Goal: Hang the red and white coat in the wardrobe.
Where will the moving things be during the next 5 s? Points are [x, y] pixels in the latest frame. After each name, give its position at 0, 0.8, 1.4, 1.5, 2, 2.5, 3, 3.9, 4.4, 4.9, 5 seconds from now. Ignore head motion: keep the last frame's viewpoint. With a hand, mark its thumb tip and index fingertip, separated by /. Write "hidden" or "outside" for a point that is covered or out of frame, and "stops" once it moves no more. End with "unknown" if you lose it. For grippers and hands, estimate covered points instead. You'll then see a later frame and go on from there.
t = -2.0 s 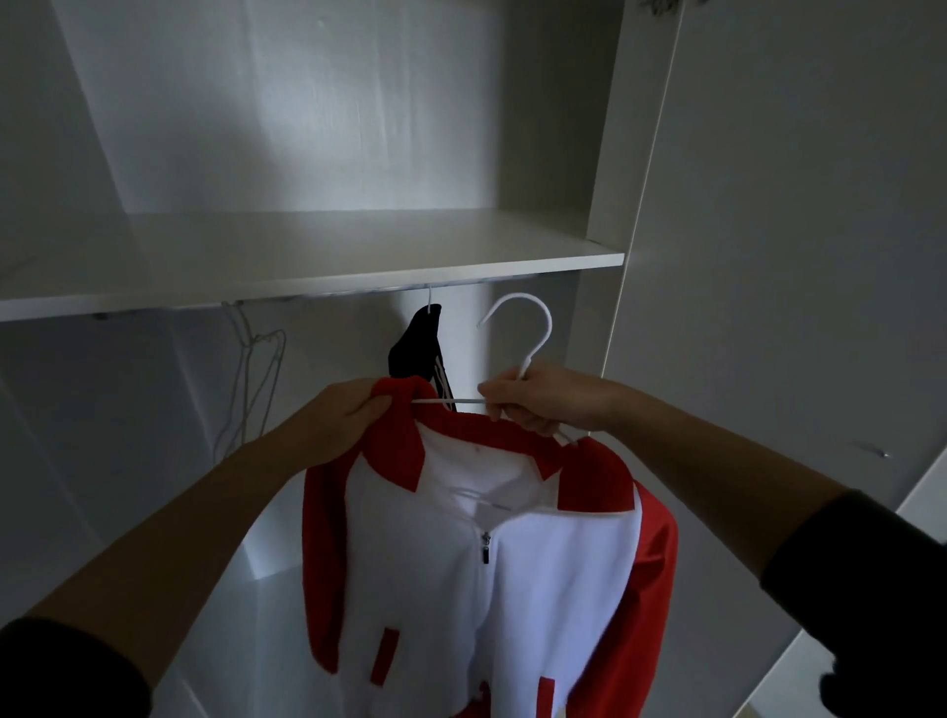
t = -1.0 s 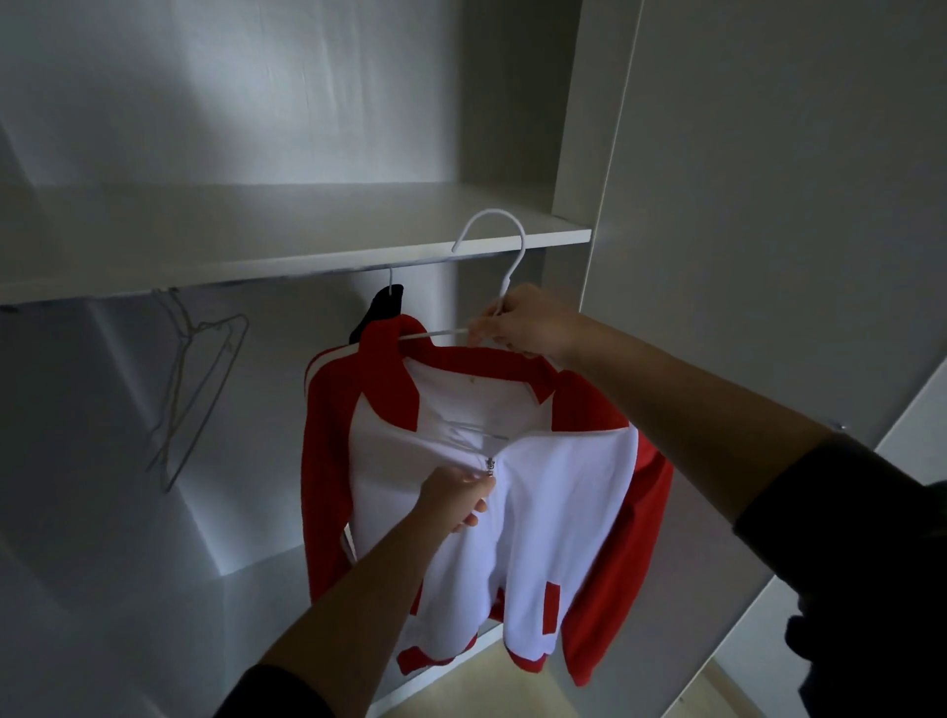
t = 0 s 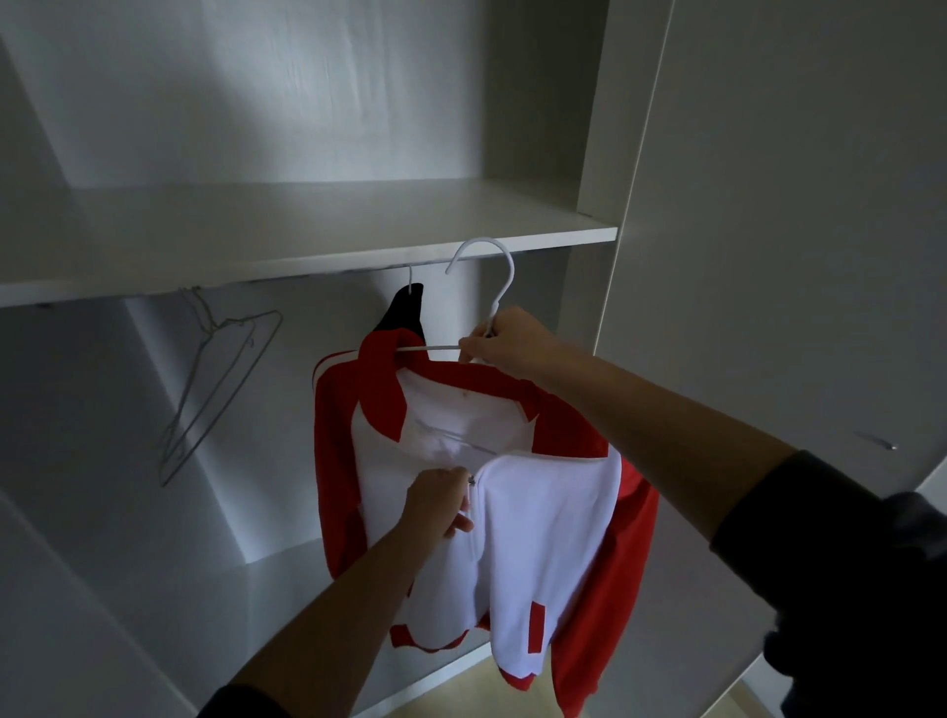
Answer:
red and white coat: [482, 511] [477, 546] [471, 530] [470, 528] [403, 448] [380, 407] [371, 409] [352, 428] [356, 425] [375, 423] [375, 422]
white wire hanger: [490, 323] [462, 376] [456, 365] [444, 368] [384, 328] [366, 297] [350, 290] [343, 309] stops
left hand: [460, 479]/[466, 498] [444, 454]/[445, 483] [432, 466]/[428, 490] [421, 469]/[415, 494] [368, 411]/[359, 428] [344, 374]/[338, 388] [331, 362]/[330, 375] [324, 389]/[317, 393] [335, 394]/[330, 393] [354, 396]/[344, 408] [356, 396]/[345, 409]
right hand: [463, 339]/[461, 358] [473, 422]/[457, 407] [463, 368]/[445, 380] [453, 374]/[437, 387] [394, 329]/[384, 341] [373, 299]/[363, 307] [357, 297]/[348, 298] [329, 389]/[326, 386] [327, 374]/[333, 382] [345, 364]/[350, 371] [346, 359]/[349, 366]

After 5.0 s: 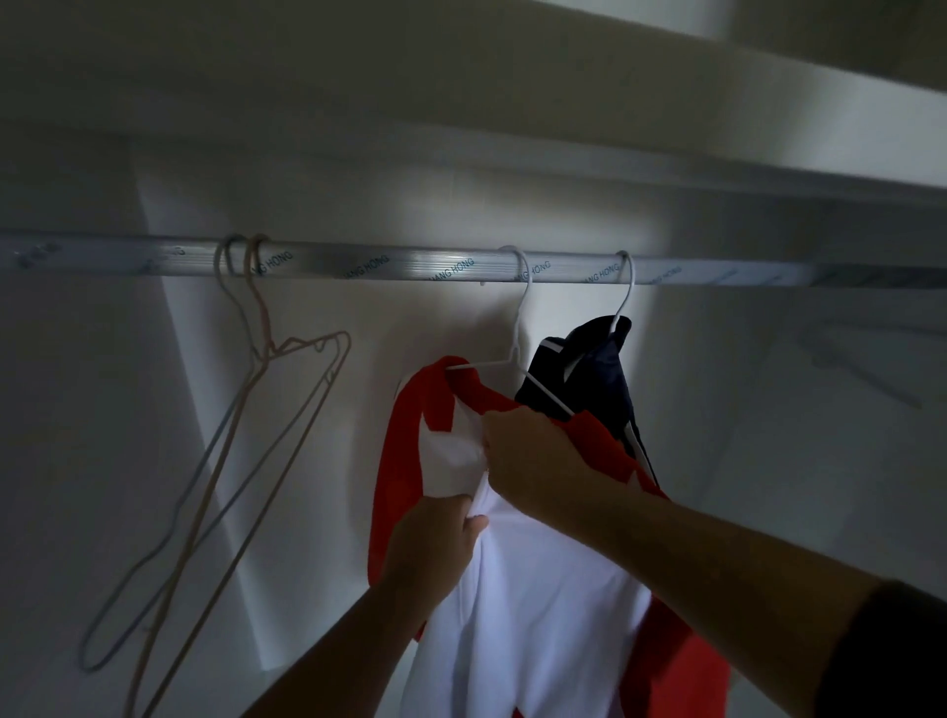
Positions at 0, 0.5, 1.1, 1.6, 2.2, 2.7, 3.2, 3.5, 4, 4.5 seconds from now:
red and white coat: [533, 577] [520, 555] [524, 541] [532, 527] [539, 536] [526, 530] [535, 541] [540, 555] [556, 594] [569, 597]
left hand: [490, 506]/[469, 528] [479, 560]/[462, 575] [451, 371]/[445, 392] [445, 396]/[456, 400] [430, 379]/[420, 382] [480, 362]/[474, 365] [450, 386]/[428, 393] [498, 378]/[495, 380] [514, 395]/[514, 390] [565, 408]/[492, 377]
right hand: [491, 439]/[498, 456] [511, 370]/[495, 376] [565, 401]/[575, 399] [558, 391]/[547, 421] [575, 362]/[542, 346] [566, 367]/[538, 356] [525, 450]/[532, 409] [532, 443]/[545, 447] [626, 632]/[638, 645] [639, 438]/[658, 410]

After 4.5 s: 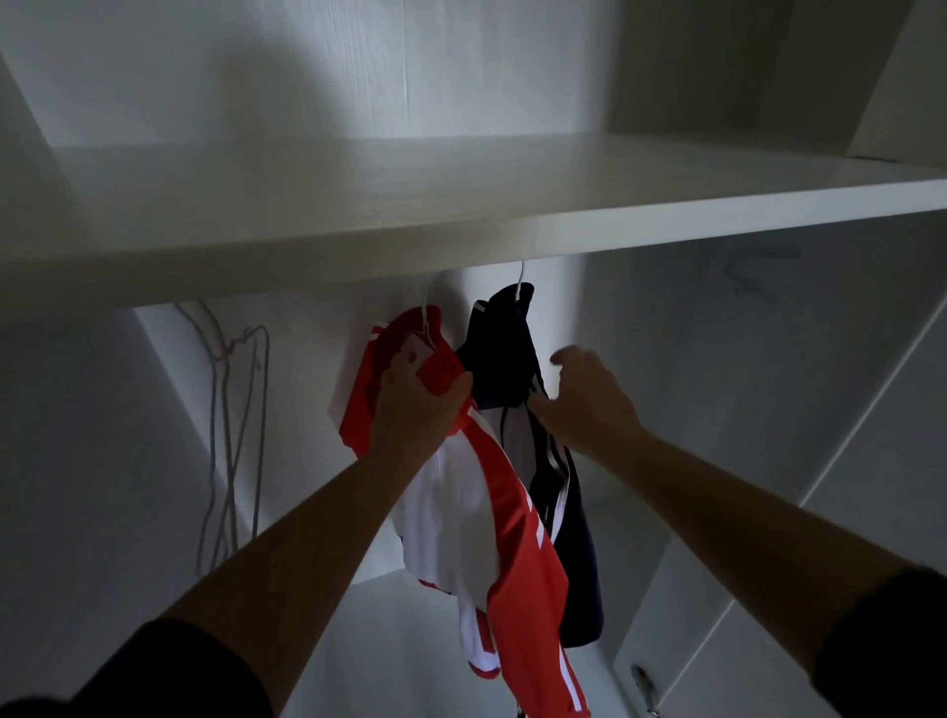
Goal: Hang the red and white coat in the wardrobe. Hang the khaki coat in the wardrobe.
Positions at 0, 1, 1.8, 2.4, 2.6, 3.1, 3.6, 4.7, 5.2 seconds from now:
red and white coat: [466, 511] [514, 469] [683, 648] hidden hidden hidden hidden hidden hidden
dark navy and grey jacket: [533, 452] [611, 456] [846, 581] hidden hidden hidden hidden hidden hidden
left hand: [468, 373]/[414, 352] [500, 348]/[469, 329] outside unknown
right hand: [526, 389]/[547, 364] [616, 367]/[614, 359] outside unknown

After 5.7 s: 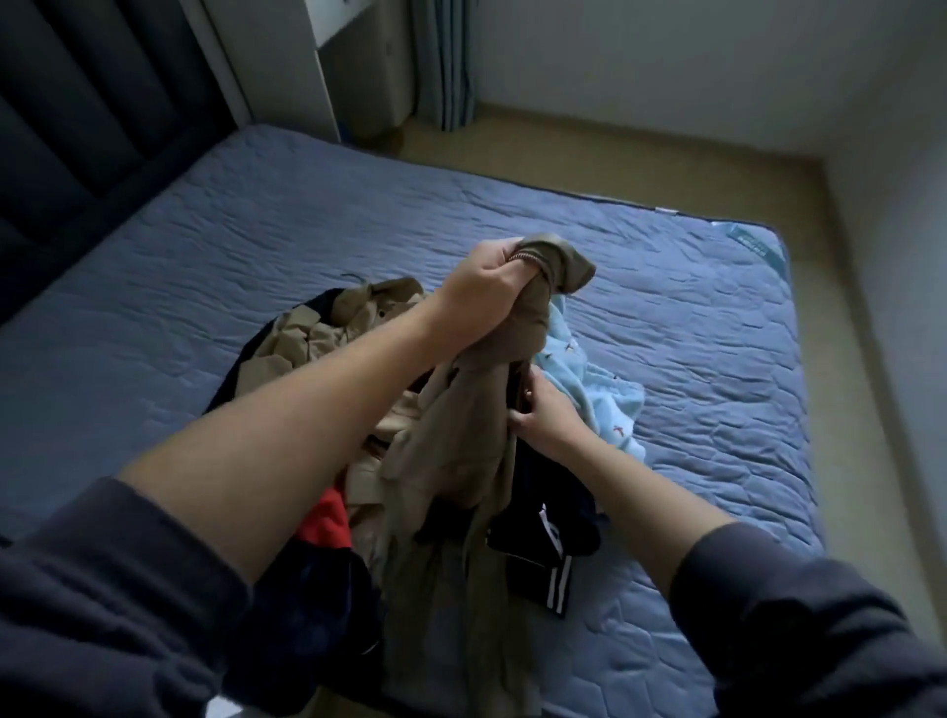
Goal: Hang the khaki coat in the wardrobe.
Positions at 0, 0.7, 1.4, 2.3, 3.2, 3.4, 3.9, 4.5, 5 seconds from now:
khaki zip-up coat: [462, 437] outside [690, 574] [624, 546] [646, 560] [697, 561] outside [741, 622] [741, 622]
right hand: [500, 413]/[504, 370] outside outside/[902, 607] [732, 586]/[724, 584] [728, 565]/[720, 567] [796, 524]/[789, 532] outside [797, 583]/[784, 561] [721, 679]/[706, 651]

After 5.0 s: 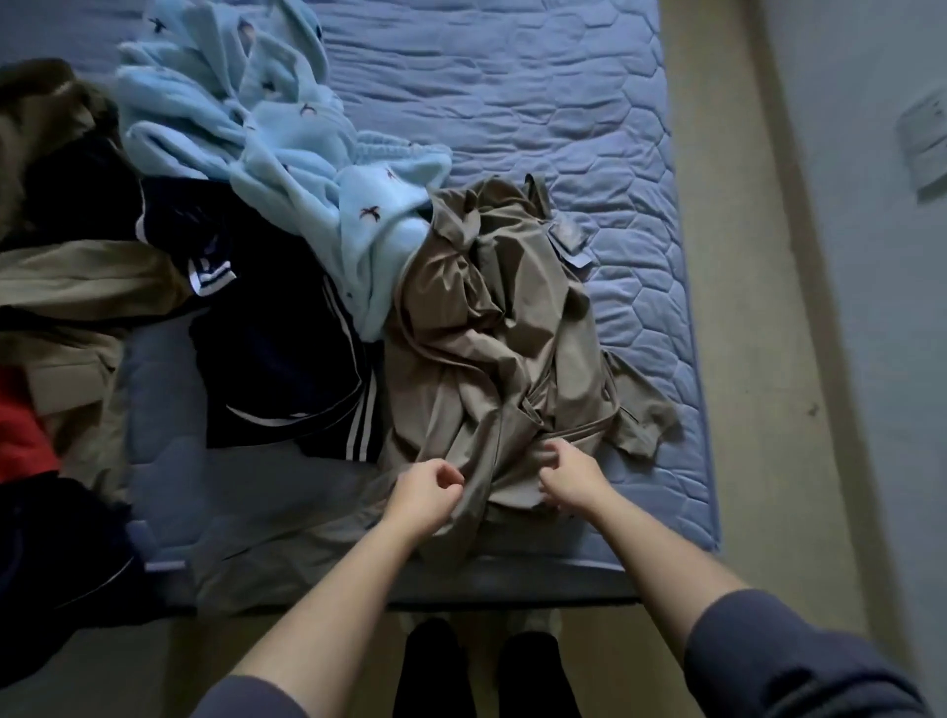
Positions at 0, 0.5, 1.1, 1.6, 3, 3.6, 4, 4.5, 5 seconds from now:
left hand: [456, 487]/[465, 483] [433, 519]/[411, 538] [452, 516]/[454, 501] [508, 527]/[520, 524] [483, 496]/[500, 497] [472, 492]/[476, 487] [485, 508]/[482, 505] [488, 481]/[486, 481] [483, 484]/[480, 479]
right hand: [547, 472]/[540, 446] [547, 472]/[549, 485] [550, 508]/[582, 497] [537, 472]/[517, 493] [518, 511]/[516, 499] [506, 511]/[504, 497] [507, 520]/[506, 511] [508, 514]/[506, 498] [498, 512]/[502, 496]

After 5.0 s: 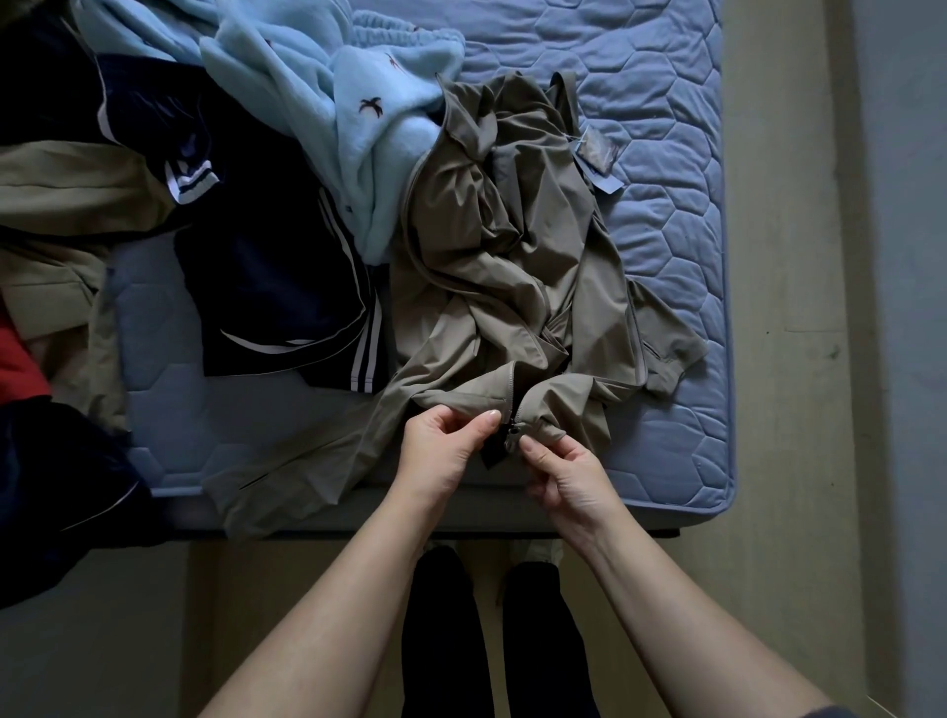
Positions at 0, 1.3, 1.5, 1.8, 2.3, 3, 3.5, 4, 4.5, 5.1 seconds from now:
khaki zip-up coat: [515, 274] [510, 269] [509, 270] [512, 272] [509, 271] [506, 292] [501, 293] [509, 264] [499, 277] [502, 263]
left hand: [498, 414]/[496, 408] [506, 407]/[508, 418] [503, 410]/[504, 406] [491, 425]/[495, 435] [486, 444]/[482, 457] [465, 452]/[464, 483] [435, 449]/[434, 467] [527, 323]/[516, 312] [442, 419]/[434, 417] [504, 330]/[490, 335]
right hand: [513, 443]/[518, 427] [526, 414]/[534, 407] [528, 413]/[525, 419] [513, 422]/[512, 411] [504, 434]/[511, 439] [551, 342]/[555, 351] [557, 298]/[563, 304] [546, 276]/[551, 284] [570, 219]/[578, 228] [572, 187]/[579, 194]

